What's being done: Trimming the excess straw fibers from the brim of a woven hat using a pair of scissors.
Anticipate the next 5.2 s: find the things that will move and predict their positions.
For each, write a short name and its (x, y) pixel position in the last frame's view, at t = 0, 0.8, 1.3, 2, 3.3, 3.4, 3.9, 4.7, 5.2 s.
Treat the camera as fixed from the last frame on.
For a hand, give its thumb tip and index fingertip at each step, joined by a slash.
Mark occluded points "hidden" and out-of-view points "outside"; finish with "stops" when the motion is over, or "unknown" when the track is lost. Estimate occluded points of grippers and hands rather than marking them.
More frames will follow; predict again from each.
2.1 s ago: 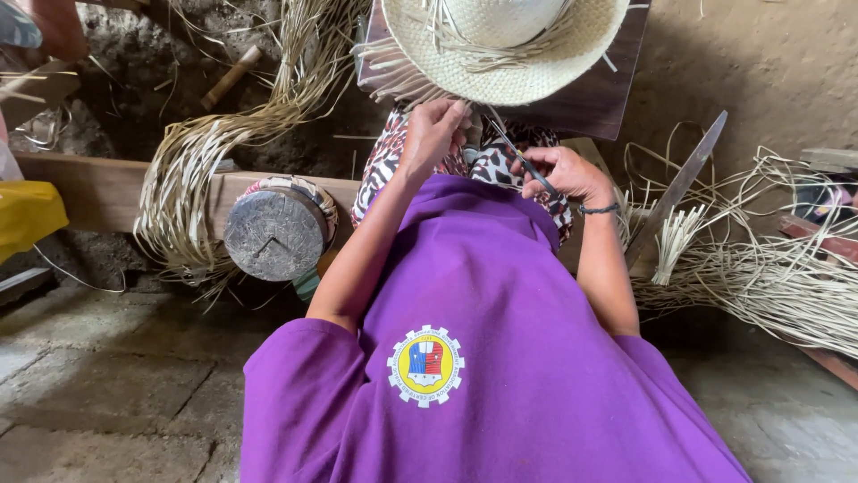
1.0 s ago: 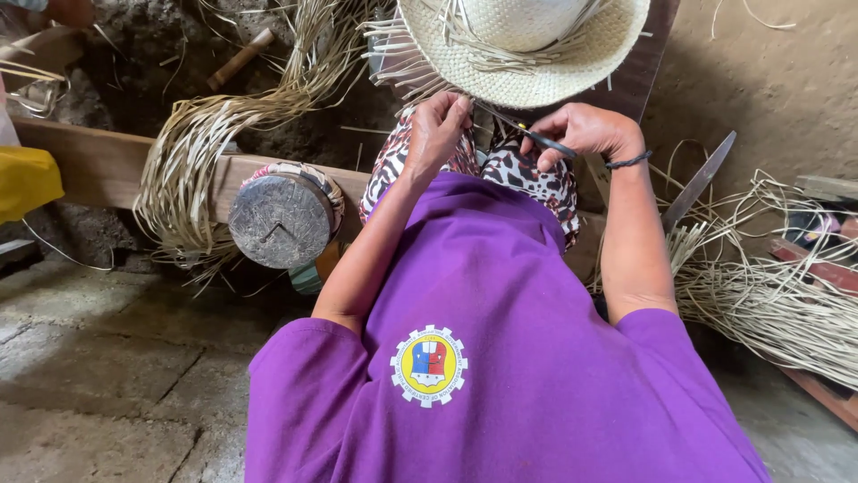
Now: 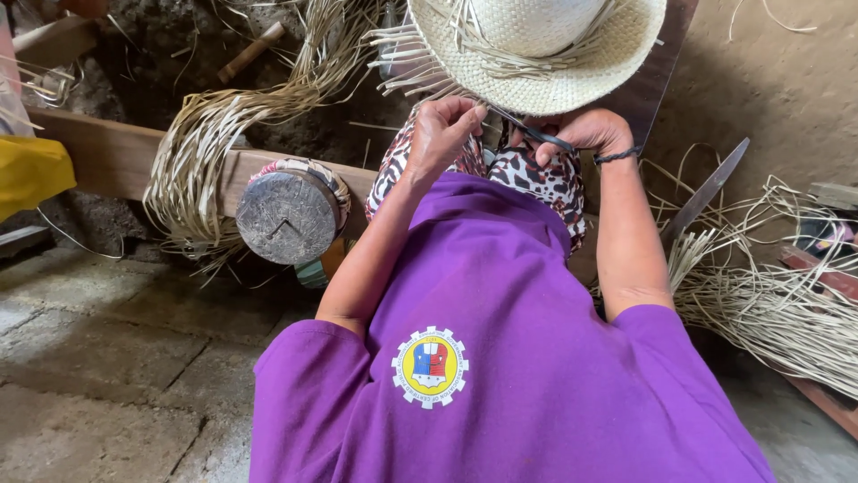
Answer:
woven straw hat: (536, 34) (537, 38) (536, 36) (533, 35) (532, 40) (531, 39) (525, 42) stops
black-handled scissors: (521, 126) (522, 129) (523, 131) (529, 144) (519, 137) stops
left hand: (483, 112)/(485, 117) (485, 121)/(482, 130) (483, 123)/(482, 131) (458, 70)/(461, 80) (471, 120)/(473, 120) (471, 122)/(471, 122) (456, 115)/(463, 121) (461, 120)/(465, 129) (467, 125)/(472, 134)
right hand: (527, 172)/(522, 149) (533, 176)/(523, 151) (527, 177)/(527, 158) (537, 181)/(528, 166) (525, 179)/(520, 157) (522, 179)/(519, 159) (524, 179)/(521, 156) (517, 183)/(510, 156) (515, 183)/(506, 151)

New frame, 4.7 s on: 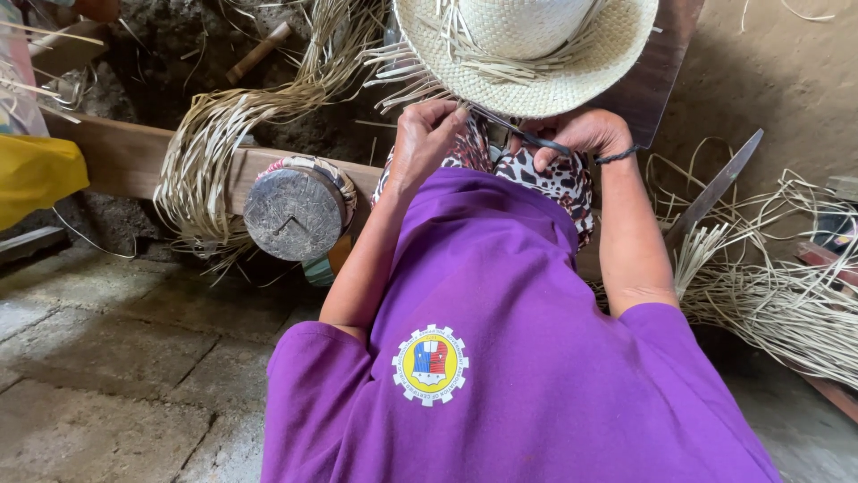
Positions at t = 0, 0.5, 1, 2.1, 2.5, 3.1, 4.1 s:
woven straw hat: (526, 36) (527, 38) (525, 36) (523, 38) (521, 38) (514, 23) (518, 30)
left hand: (464, 114)/(469, 122) (471, 118)/(476, 127) (476, 116)/(470, 143) (474, 126)/(470, 144) (474, 130)/(474, 141) (520, 69)/(517, 75) (456, 109)/(447, 96)

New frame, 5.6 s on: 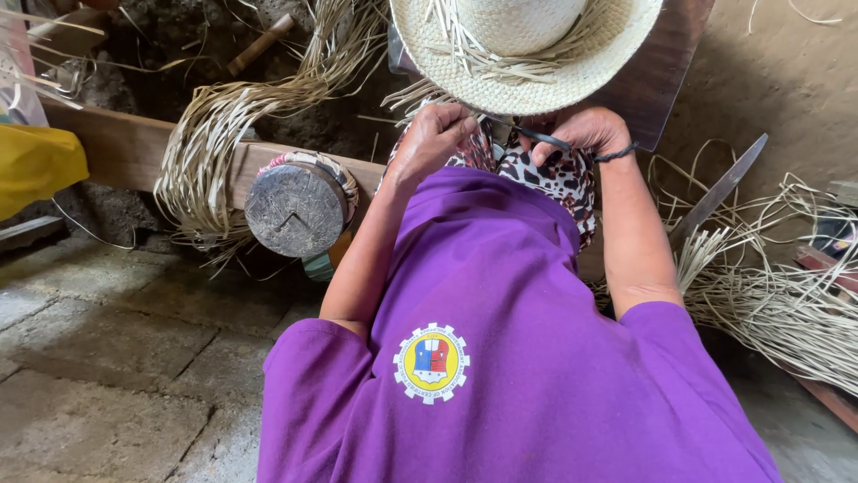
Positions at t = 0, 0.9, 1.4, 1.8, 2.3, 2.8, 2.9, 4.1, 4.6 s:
left hand: (473, 124)/(469, 141) (462, 51)/(470, 75) (437, 106)/(431, 94) (458, 108)/(460, 115) (462, 112)/(463, 130) (465, 113)/(464, 131) (465, 114)/(464, 131) (474, 105)/(472, 117) (418, 78)/(427, 92)
right hand: (533, 171)/(522, 151) (533, 173)/(529, 162) (530, 174)/(521, 163) (525, 179)/(518, 156) (521, 176)/(517, 154) (513, 162)/(502, 142) (511, 163)/(506, 145) (521, 171)/(518, 157) (527, 173)/(521, 163)

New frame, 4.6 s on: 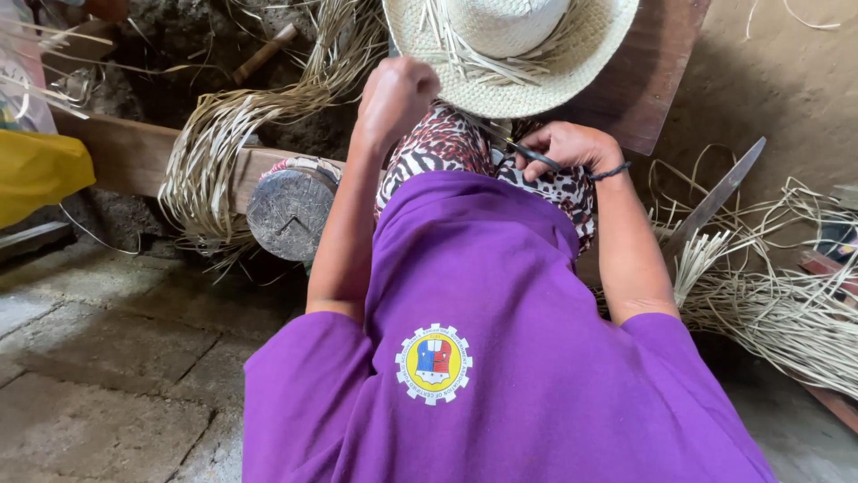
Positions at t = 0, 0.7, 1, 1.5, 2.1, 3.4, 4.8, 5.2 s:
woven straw hat: (509, 34) (511, 37) (509, 35) (503, 40) (544, 48) (514, 45) (521, 42) (517, 49)
black-handled scissors: (513, 145) (508, 145) (497, 137) (499, 141) (511, 152) (494, 144) (503, 153) (498, 144)
left hand: (416, 87)/(424, 100) (440, 115)/(433, 102) (448, 115)/(448, 117) (450, 127)/(450, 132) (462, 123)/(458, 137) (441, 120)/(431, 138) (440, 112)/(423, 126) (446, 120)/(440, 138)
right hand: (524, 179)/(518, 169) (516, 180)/(511, 170) (506, 181)/(501, 161) (507, 184)/(497, 160) (510, 186)/(506, 172) (492, 168)/(482, 158) (506, 186)/(499, 170) (499, 177)/(490, 163)

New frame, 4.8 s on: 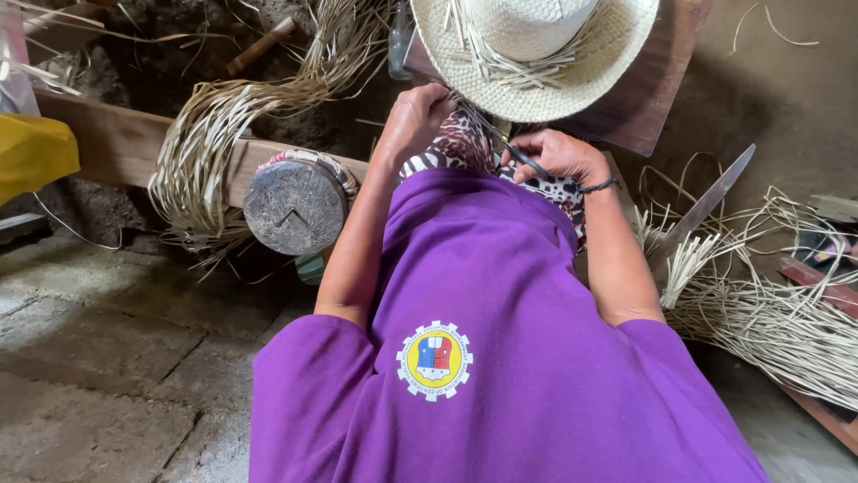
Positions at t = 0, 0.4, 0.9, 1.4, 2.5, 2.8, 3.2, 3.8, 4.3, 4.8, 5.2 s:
woven straw hat: (534, 36) (534, 40) (532, 40) (532, 40) (532, 40) (531, 40) (531, 41) (532, 43) (527, 5) outside (567, 10)
black-handled scissors: (509, 148) (505, 139) (502, 136) (504, 138) (503, 142) (504, 142) (505, 144) (513, 158) (586, 186) (700, 23) (662, 98)
left hand: (449, 104)/(432, 118) (459, 110)/(452, 128) (461, 111)/(451, 128) (461, 112)/(455, 129) (460, 131)/(455, 139) (461, 131)/(455, 141) (461, 132)/(456, 140) (457, 124)/(456, 125) (499, 79)/(502, 57) (458, 66)/(422, 53) (473, 39)/(466, 18)
right hand: (512, 180)/(504, 165) (506, 171)/(497, 157) (505, 168)/(496, 157) (504, 169)/(505, 160) (497, 181)/(498, 164) (499, 179)/(501, 161) (499, 182)/(502, 163) (510, 191)/(514, 175) (568, 211)/(579, 190) (640, 41)/(672, 34) (615, 107)/(635, 106)

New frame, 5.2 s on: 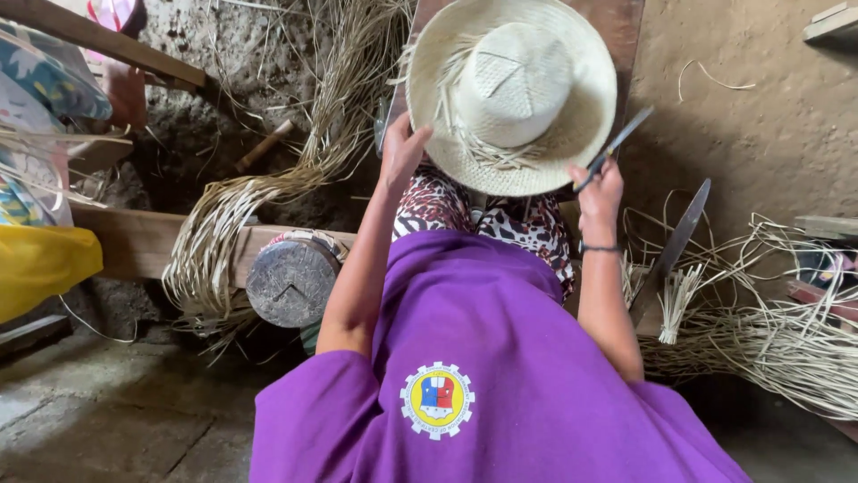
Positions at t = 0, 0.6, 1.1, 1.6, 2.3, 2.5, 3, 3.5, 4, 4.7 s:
woven straw hat: (511, 94) (558, 104) (556, 107) (548, 109) (546, 104) (541, 106) (536, 107) stops
black-handled scissors: (607, 152) (606, 199) (607, 190) (610, 178) (611, 170) (614, 163) (532, 206) (527, 201) (528, 200) (520, 198)
left hand: (435, 125)/(427, 109) (463, 161)/(464, 147) (483, 159)/(482, 155) (473, 157)/(474, 159) (488, 162)/(488, 160) (484, 164)/(484, 163) (482, 170)/(481, 169) (483, 164)/(486, 173) (478, 158)/(482, 167) (485, 164)/(490, 171)
right hand: (569, 164)/(587, 161) (582, 186)/(582, 195) (579, 183)/(586, 189) (580, 180)/(589, 183) (583, 166)/(588, 176) (582, 166)/(594, 175) (527, 248)/(534, 229) (525, 243)/(528, 226) (533, 240)/(533, 225) (508, 236)/(513, 217)

